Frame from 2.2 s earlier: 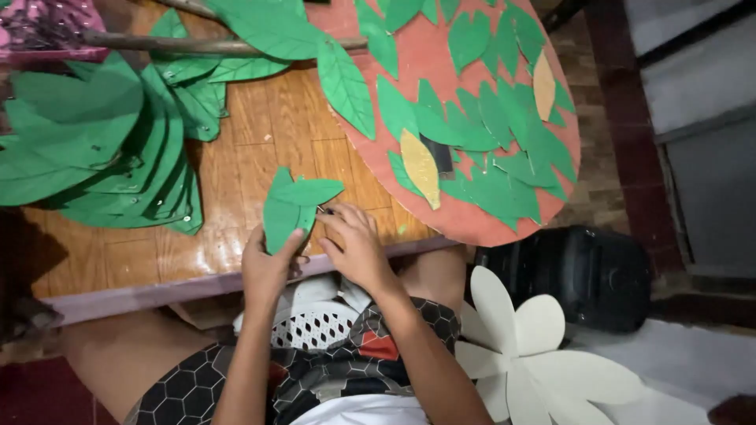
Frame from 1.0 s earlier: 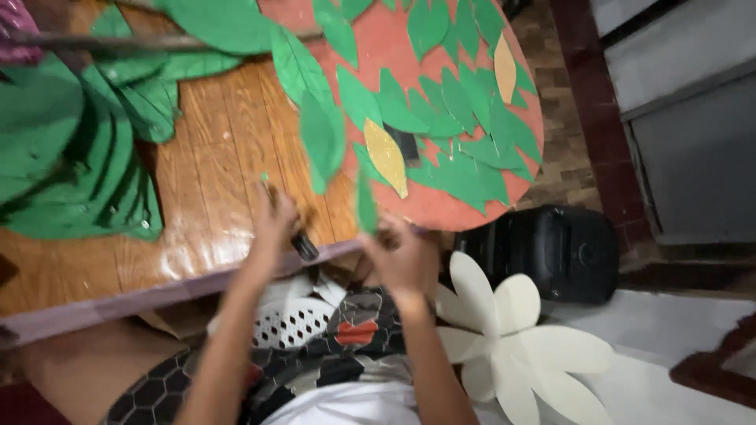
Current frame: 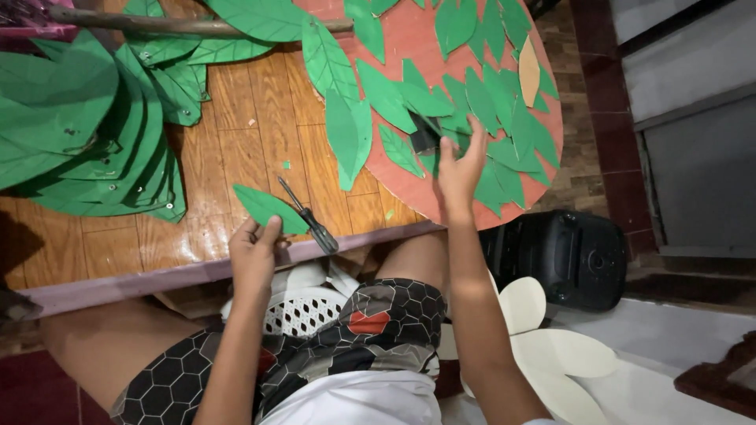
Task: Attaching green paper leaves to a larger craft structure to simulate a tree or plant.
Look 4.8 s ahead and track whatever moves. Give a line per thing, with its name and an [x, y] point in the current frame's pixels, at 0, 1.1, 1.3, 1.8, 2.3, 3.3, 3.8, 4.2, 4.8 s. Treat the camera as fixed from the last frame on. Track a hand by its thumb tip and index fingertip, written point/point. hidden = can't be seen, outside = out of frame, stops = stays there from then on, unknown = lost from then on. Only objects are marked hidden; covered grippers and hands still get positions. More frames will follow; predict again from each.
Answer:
small green paper leaf: [269, 209] [278, 211] [286, 210] [295, 206] [270, 204] [277, 204] stops
leaf with gold glitter side: [432, 128] [354, 168] [308, 195] [310, 219] [329, 208] [319, 198] [319, 200] [317, 200] [338, 208]
left hand: [274, 223]/[275, 218] [275, 224]/[276, 210] [276, 218]/[283, 206] [300, 218]/[309, 222] [288, 219]/[286, 216] [310, 234]/[302, 218] [293, 221]/[300, 221] [302, 229]/[301, 223] [290, 230]/[291, 223]
right hand: [442, 140]/[466, 116] [373, 184]/[370, 183] [323, 234]/[327, 203] [307, 238]/[322, 211] [326, 220]/[332, 218] [317, 219]/[321, 213] [318, 219]/[323, 214] [320, 219]/[324, 213] [347, 214]/[351, 208]

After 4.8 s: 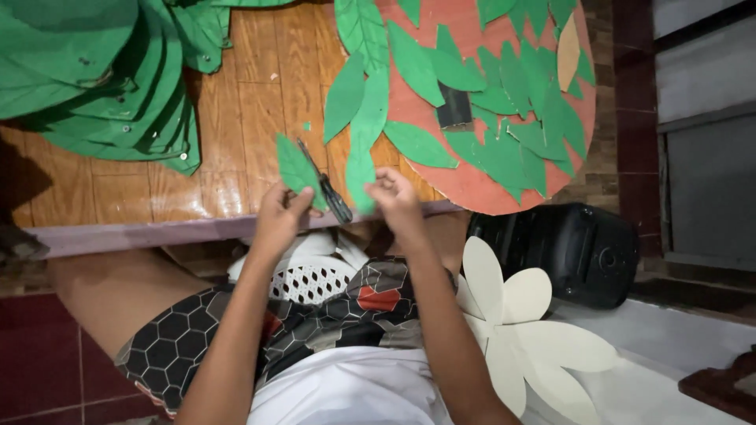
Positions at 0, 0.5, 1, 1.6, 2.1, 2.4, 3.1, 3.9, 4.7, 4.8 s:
small green paper leaf: [298, 170] [268, 162] [246, 134] [264, 139] [256, 145] [247, 136] [254, 176] [248, 140] stops
stack of large green leaves: [94, 77] [94, 77] [94, 77] [94, 77] [11, 70] [27, 91] [76, 130] stops
small veined green leaf: hidden hidden hidden hidden hidden hidden hidden [247, 9] [242, 46] [242, 46]
left hand: [309, 194]/[311, 188] [283, 180]/[283, 180] [257, 160]/[245, 172] [251, 183]/[248, 194] [252, 171]/[246, 185] [253, 154]/[245, 174] [259, 173]/[248, 167] [251, 159]/[243, 174] stops
right hand: [368, 184]/[373, 179] [410, 156]/[415, 145] [290, 106]/[289, 96] [47, 59]/[180, 42] outside/[96, 37] outside/[111, 62] [193, 56]/[237, 16] [288, 17]/[295, 23] [332, 171]/[350, 147] [322, 197]/[350, 161]

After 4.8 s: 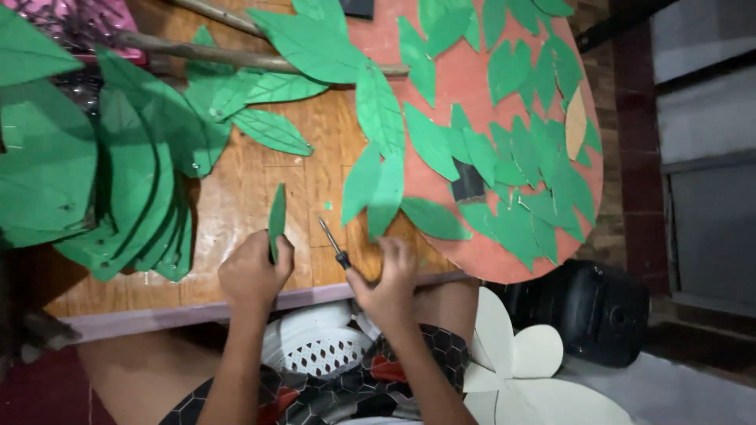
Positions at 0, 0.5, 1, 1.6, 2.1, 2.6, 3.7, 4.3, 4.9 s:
small green paper leaf: [278, 218] [279, 215] [275, 214] [274, 216] [276, 216] [278, 216] [293, 201] [426, 242] [285, 210]
pair of plain green paper leaves: [373, 189] [373, 189] [373, 189] [377, 173] [388, 190] [447, 147] [442, 142] stops
small green paper leaf: [435, 220] [435, 220] [435, 220] [435, 220] [435, 220] [435, 220] [463, 240] [434, 253] [290, 221]
left hand: [281, 237]/[272, 255] [282, 234]/[271, 255] [276, 237]/[263, 258] [274, 235]/[264, 259] [275, 236]/[263, 259] [278, 236]/[266, 258] [298, 225]/[299, 243] [437, 263]/[431, 253] [288, 220]/[269, 231]
right hand: [346, 274]/[374, 240] [341, 278]/[352, 263] [347, 272]/[356, 257] [351, 211]/[366, 188] [381, 237]/[370, 220] [440, 188]/[464, 151] [451, 272]/[454, 273] [427, 278]/[425, 272] [440, 264]/[435, 259]

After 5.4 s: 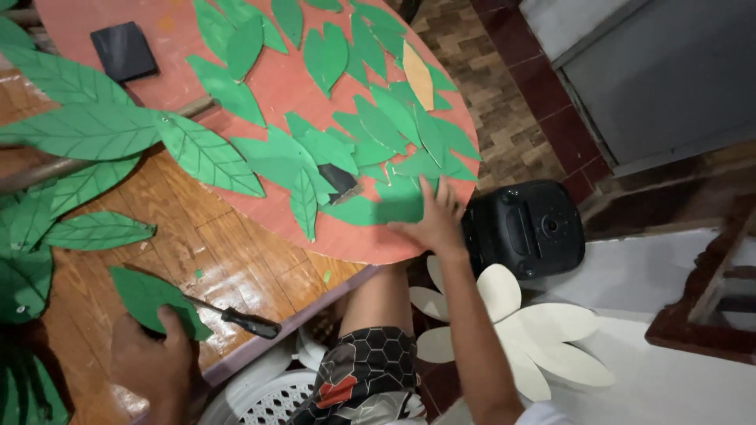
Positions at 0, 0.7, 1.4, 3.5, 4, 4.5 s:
bunch of tan-backed green leaves: [408, 198] [410, 178] [440, 128] [393, 167] stops
left hand: [160, 309]/[148, 332] [163, 310]/[151, 325] [168, 306]/[150, 324] [142, 321]/[95, 317] [144, 317]/[105, 309] [146, 316]/[113, 311]
right hand: [386, 226]/[422, 177] [399, 203]/[426, 158] [465, 146]/[460, 122] [260, 186]/[268, 176] [208, 358]/[203, 339] [277, 199]/[296, 138]

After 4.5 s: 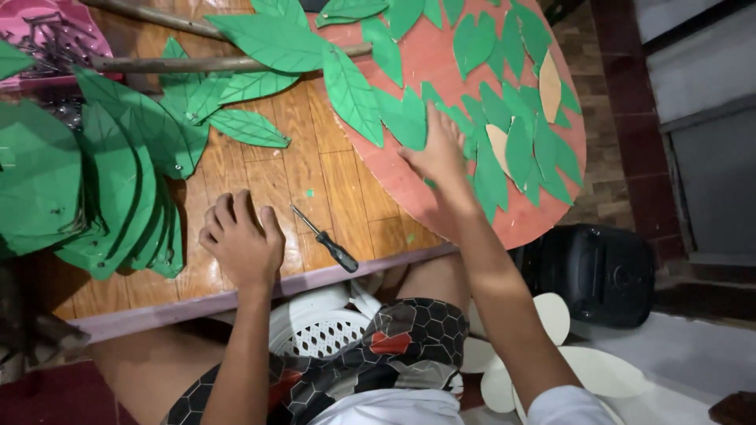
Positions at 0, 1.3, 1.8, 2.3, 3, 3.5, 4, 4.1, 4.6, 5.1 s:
pair of plain green paper leaves: [405, 118] [408, 158] [345, 218] stops
slender green paper leaf: hidden hidden hidden hidden [443, 125] [329, 170] [302, 198] [302, 198] [287, 186] [320, 201]
left hand: [268, 209]/[245, 194] [267, 209]/[245, 193] [265, 211]/[246, 195] [264, 211]/[244, 196] [264, 210]/[245, 195] [266, 209]/[246, 195] [266, 210]/[246, 197] [267, 210]/[245, 198] [323, 214]/[321, 193] [311, 211]/[304, 204]
right hand: [395, 151]/[431, 103] [395, 193]/[418, 160] [439, 132]/[475, 113] [441, 137]/[465, 122] [428, 147]/[457, 137] [346, 198]/[367, 148] [372, 237]/[400, 200] [366, 241]/[394, 204] [372, 235]/[397, 212] [373, 236]/[396, 213]

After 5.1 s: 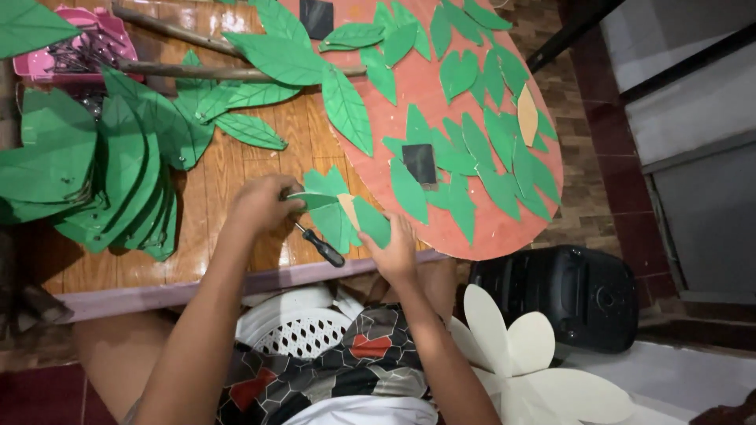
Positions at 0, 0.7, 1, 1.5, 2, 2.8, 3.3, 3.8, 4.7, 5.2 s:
stack of large green leaves: [77, 171] [77, 171] [77, 171] [77, 171] [77, 171] [77, 171] [77, 171] [77, 171] [106, 191] [148, 202]
slender green paper leaf: [310, 199] [282, 192] [253, 185] stops
green and tan leaf pair: [366, 221] [367, 221] [365, 221] [365, 221] [364, 221] [321, 218] stops
left hand: [300, 207]/[294, 201] [340, 194]/[327, 176] [316, 246]/[301, 214] [315, 254]/[303, 221] [317, 255]/[304, 220] [304, 255]/[292, 224] [305, 254]/[291, 224] [226, 249]/[227, 243] [74, 175]/[52, 194] [160, 225]/[93, 226]
right hand: [358, 236]/[381, 217] [357, 237]/[380, 218] [356, 237]/[379, 218] [356, 236]/[379, 217] [355, 236]/[378, 216] [303, 264]/[331, 216] [301, 267]/[316, 223] [297, 266]/[324, 219] [101, 188]/[149, 163] [194, 225]/[213, 193]

